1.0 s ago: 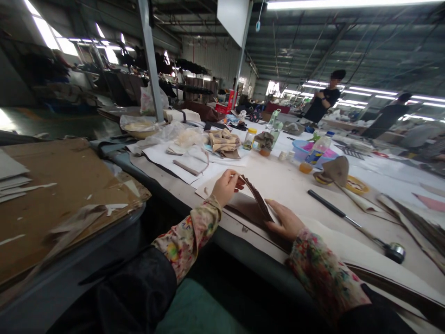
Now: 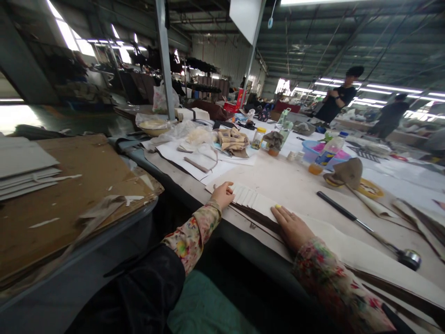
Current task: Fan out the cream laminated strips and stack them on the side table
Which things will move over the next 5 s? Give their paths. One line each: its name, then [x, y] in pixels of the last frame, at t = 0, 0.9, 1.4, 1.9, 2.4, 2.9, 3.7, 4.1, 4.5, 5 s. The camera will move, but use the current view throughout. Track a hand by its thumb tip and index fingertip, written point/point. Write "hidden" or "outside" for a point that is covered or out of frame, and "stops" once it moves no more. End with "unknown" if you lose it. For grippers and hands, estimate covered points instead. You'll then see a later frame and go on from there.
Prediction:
stack of cream laminated strips: [320, 236] [320, 238] [321, 238] [324, 238] [332, 242] [318, 229] [315, 230] [320, 235] [320, 238] [329, 254]
left hand: [233, 196]/[233, 184] [229, 203]/[230, 191] [233, 193]/[230, 193] [233, 190]/[229, 193] [283, 217]/[282, 215] [288, 212]/[282, 210] [316, 212]/[306, 211] [322, 217]/[313, 212] [317, 233]/[315, 221] [319, 238]/[316, 231]
right hand: [284, 225]/[271, 210] [285, 224]/[271, 207] [294, 222]/[276, 208] [288, 219]/[273, 206] [284, 224]/[282, 213] [312, 220]/[312, 219] [321, 208]/[318, 222] [330, 215]/[326, 225] [330, 233]/[336, 232] [375, 273]/[380, 260]

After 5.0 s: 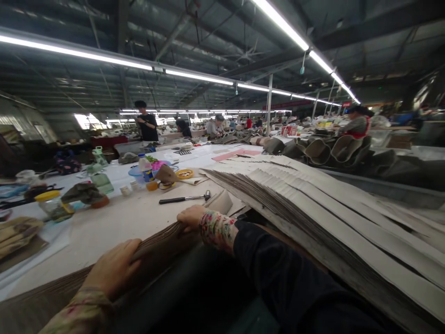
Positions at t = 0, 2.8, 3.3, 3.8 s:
stack of cream laminated strips: [159, 254] [363, 176] [346, 182] [334, 187]
left hand: [142, 256]/[143, 250] [320, 158]/[316, 160] unknown
right hand: [182, 233]/[182, 222] [405, 187]/[400, 193] unknown

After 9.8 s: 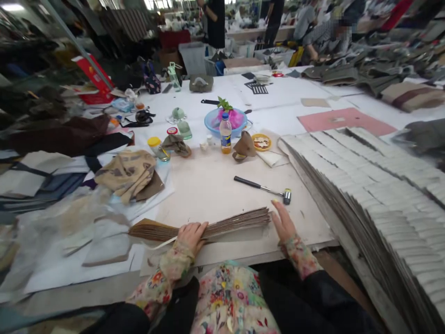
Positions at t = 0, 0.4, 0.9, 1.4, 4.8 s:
stack of cream laminated strips: [207, 230] [206, 233] [206, 241] [212, 241] hidden
left hand: [203, 238]/[207, 222] [204, 244]/[207, 226] [193, 248]/[199, 230] [153, 247]/[160, 229] unknown
right hand: [270, 215]/[269, 203] [275, 211]/[263, 203] [227, 240]/[218, 228] [226, 242]/[218, 225] unknown

